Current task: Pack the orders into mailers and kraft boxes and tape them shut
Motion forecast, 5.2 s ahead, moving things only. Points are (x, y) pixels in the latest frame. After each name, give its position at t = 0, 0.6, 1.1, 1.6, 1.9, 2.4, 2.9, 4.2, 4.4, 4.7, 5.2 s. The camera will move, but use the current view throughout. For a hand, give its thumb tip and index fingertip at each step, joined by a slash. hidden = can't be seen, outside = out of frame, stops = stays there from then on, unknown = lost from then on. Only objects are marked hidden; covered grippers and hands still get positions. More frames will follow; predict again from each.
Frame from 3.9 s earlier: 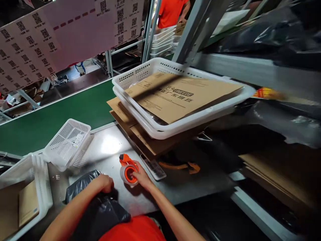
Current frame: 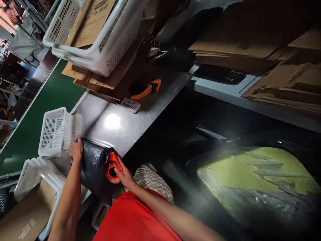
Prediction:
black plastic mailer: (97, 169) (95, 164) (89, 157) (93, 147) (93, 154) (93, 155) (103, 151) (101, 161) (102, 162) (107, 157) (121, 155)
orange tape dispenser: (114, 168) (105, 138) (105, 138) (142, 153) (117, 175) (123, 180) hidden (99, 155) (98, 157) (142, 179) (148, 173)
left hand: (79, 135)/(78, 142) (123, 190)/(128, 188) (109, 172)/(108, 159) (94, 126)/(89, 128) (90, 128)/(86, 132) (85, 136)/(83, 135) (88, 157)/(82, 155) (80, 139)/(81, 145) (87, 136)/(88, 143) (95, 139)/(96, 145) (106, 134)/(110, 141)
right hand: (113, 166)/(113, 154) (100, 138)/(96, 136) (102, 136)/(100, 135) (138, 148)/(132, 145) (120, 174)/(116, 164) (117, 179)/(115, 178) unknown

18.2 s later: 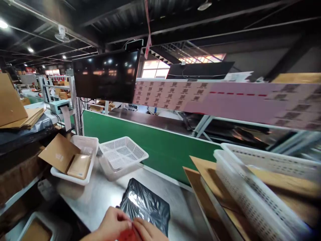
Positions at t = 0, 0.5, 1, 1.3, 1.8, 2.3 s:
white shipping label: (128, 235) (130, 240) outside (136, 240) (154, 226) (151, 225)
white label backing paper: hidden hidden hidden (114, 228) (93, 222) (99, 228)

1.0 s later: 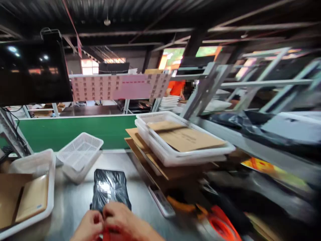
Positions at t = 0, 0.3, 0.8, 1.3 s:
white shipping label: (108, 236) (107, 233) (119, 198) (117, 198)
white label backing paper: hidden (92, 232) outside outside
left hand: (109, 223)/(100, 225) (88, 220)/(83, 226) (68, 237)/outside outside
right hand: (103, 228)/(107, 224) (123, 233)/(124, 237) (123, 188)/(125, 186) (121, 196)/(118, 184)

